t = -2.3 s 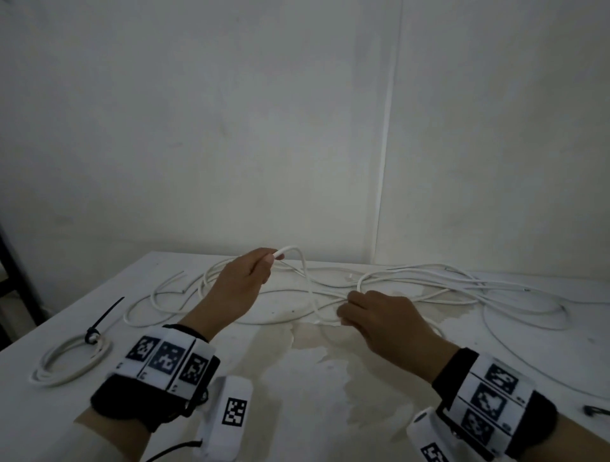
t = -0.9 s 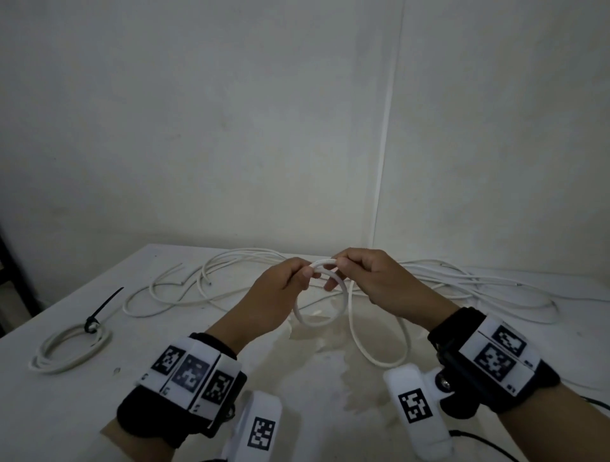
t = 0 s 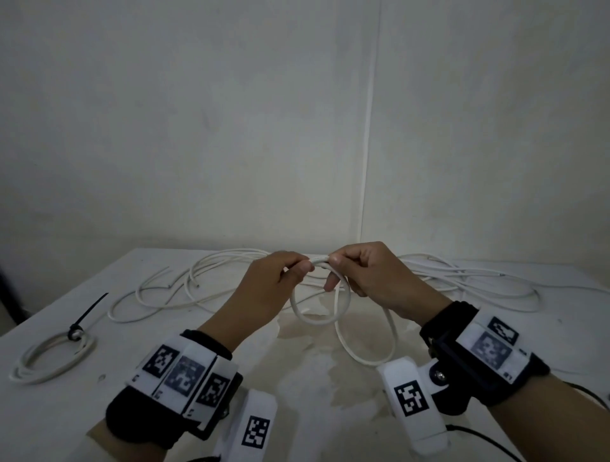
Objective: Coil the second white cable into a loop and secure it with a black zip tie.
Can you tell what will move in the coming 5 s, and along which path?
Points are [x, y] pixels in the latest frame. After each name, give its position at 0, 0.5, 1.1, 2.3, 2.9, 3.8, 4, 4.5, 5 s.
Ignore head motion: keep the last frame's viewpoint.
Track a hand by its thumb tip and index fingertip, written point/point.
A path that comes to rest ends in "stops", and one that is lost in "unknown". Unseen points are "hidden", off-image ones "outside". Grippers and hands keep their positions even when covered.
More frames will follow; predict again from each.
white cable: [329, 305] [330, 303] [328, 306] [329, 310] [330, 300] [264, 253] [262, 256] [294, 270] [313, 299]
left hand: [305, 256]/[314, 266] [283, 257]/[296, 276] [323, 294]/[316, 284] [312, 283]/[302, 303] [302, 266]/[314, 286] [231, 236]/[233, 257] [233, 233]/[236, 256] [278, 256]/[278, 283] [300, 264]/[298, 292]
right hand: [329, 254]/[319, 274] [336, 255]/[329, 275] [334, 257]/[330, 278] [339, 265]/[337, 276] [339, 258]/[336, 265] [348, 273]/[349, 278] [320, 328]/[315, 308] [286, 308]/[281, 309] [312, 261]/[312, 254]

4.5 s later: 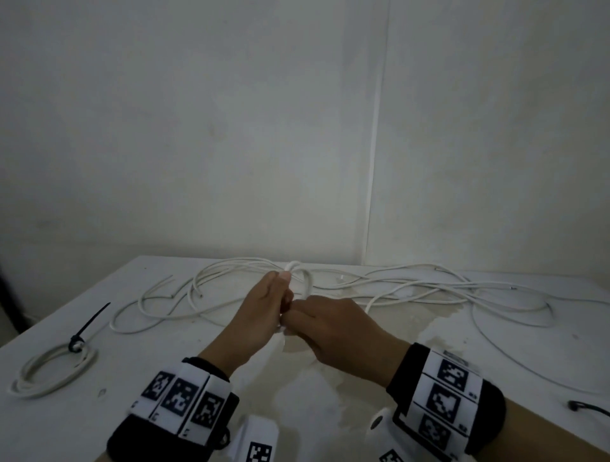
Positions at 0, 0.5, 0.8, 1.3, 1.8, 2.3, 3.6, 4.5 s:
white cable: [301, 284] [321, 315] [327, 312] [332, 296] [336, 304] [297, 276] [284, 281] [300, 295]
left hand: [285, 269]/[285, 297] [308, 278]/[306, 308] [315, 273]/[307, 303] [315, 261]/[313, 291] [318, 268]/[309, 296] [260, 243]/[259, 269] [258, 252]/[267, 281] [295, 273]/[297, 300]
right hand: [293, 323]/[288, 325] [321, 276]/[320, 268] [329, 263]/[333, 277] [338, 255]/[334, 276] [336, 262]/[337, 284] [364, 265]/[360, 268] [302, 332]/[293, 341] [312, 280]/[310, 285]

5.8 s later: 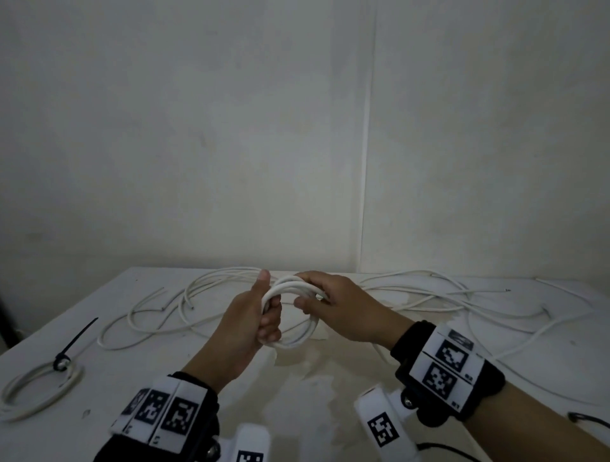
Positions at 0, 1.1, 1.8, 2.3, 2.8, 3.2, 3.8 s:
white cable: [292, 312] [281, 300] [245, 273] [284, 303] [304, 334] [307, 303] [313, 306]
left hand: [267, 267]/[278, 307] [261, 266]/[251, 291] [222, 244]/[228, 268] [279, 273]/[284, 302] [301, 285]/[286, 315] [296, 267]/[306, 301] [300, 266]/[309, 300]
right hand: [290, 297]/[283, 285] [332, 270]/[324, 275] [298, 343]/[299, 345] [285, 305]/[286, 305] [303, 290]/[291, 290] [314, 278]/[310, 293] [320, 279]/[312, 282]

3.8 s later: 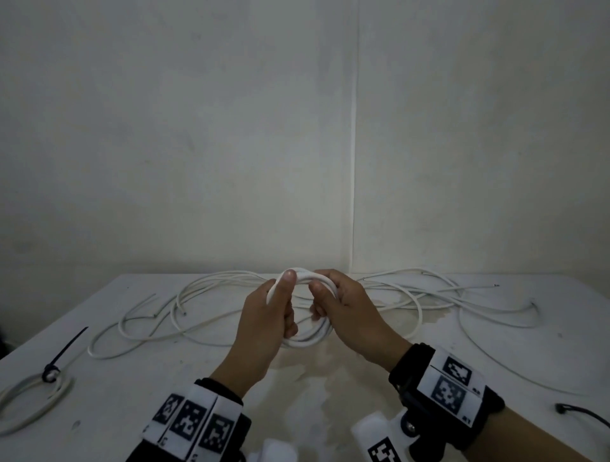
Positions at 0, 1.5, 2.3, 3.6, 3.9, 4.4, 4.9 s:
white cable: [302, 308] [305, 310] [214, 282] [299, 322] [299, 326] [299, 336] [305, 320]
left hand: [289, 268]/[297, 302] [286, 274]/[298, 297] [179, 261]/[181, 284] [276, 269]/[298, 308] [291, 283]/[298, 311] [272, 279]/[287, 324] [276, 272]/[296, 307]
right hand: [309, 281]/[301, 284] [317, 261]/[311, 287] [337, 289]/[336, 287] [275, 285]/[290, 280] [279, 292]/[292, 282] [291, 284]/[302, 307] [297, 294]/[291, 280]

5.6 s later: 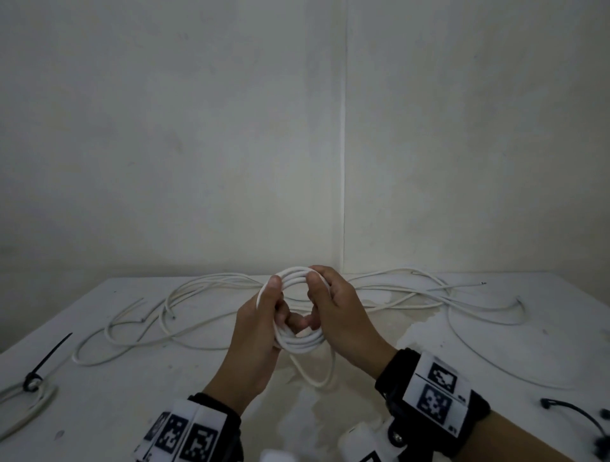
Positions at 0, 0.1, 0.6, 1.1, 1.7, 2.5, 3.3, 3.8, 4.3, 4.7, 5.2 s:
white cable: [296, 311] [297, 309] [298, 312] [229, 284] [240, 291] [302, 355] [297, 352] [301, 344] [303, 343] [321, 358] [311, 341]
left hand: [274, 275]/[287, 305] [280, 276]/[291, 303] [278, 276]/[287, 301] [194, 260]/[190, 289] [233, 267]/[236, 285] [311, 304]/[295, 336] [287, 298]/[291, 336] [279, 284]/[295, 283] [281, 280]/[300, 306] [291, 288]/[311, 332] [277, 281]/[296, 310]
right hand: [306, 272]/[295, 275] [307, 268]/[297, 272] [311, 276]/[293, 276] [320, 303]/[307, 274] [258, 357]/[261, 356] [297, 301]/[296, 307] [290, 336]/[283, 315] [293, 331]/[292, 327] [288, 317]/[290, 306] [302, 295]/[297, 310] [302, 307]/[300, 310]

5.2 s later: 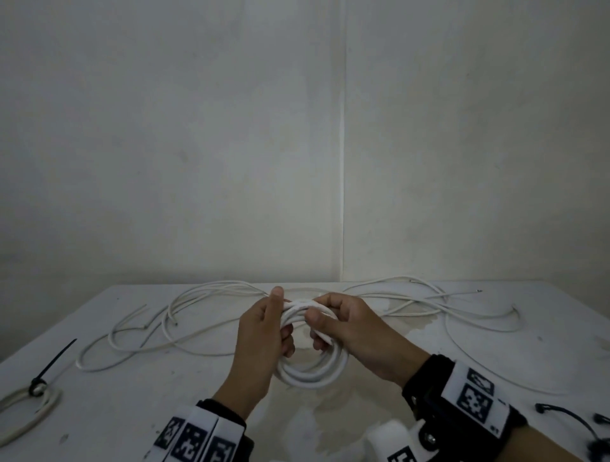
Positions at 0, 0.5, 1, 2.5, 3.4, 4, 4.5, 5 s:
white cable: [312, 345] [319, 351] [318, 345] [320, 343] [362, 352] [433, 370] [467, 376] [440, 357]
black zip tie: hidden hidden hidden hidden hidden outside outside [546, 396]
left hand: [280, 287]/[298, 315] [294, 291]/[301, 320] [301, 287]/[308, 319] [293, 292]/[314, 321] [351, 304]/[359, 326] [415, 323]/[423, 351] [450, 330]/[456, 356] [423, 314]/[428, 340]
right hand: [303, 312]/[301, 315] [293, 301]/[296, 301] [311, 276]/[316, 307] [323, 289]/[311, 304] [359, 292]/[344, 311] [559, 370]/[551, 369] outside [508, 345]/[509, 352]

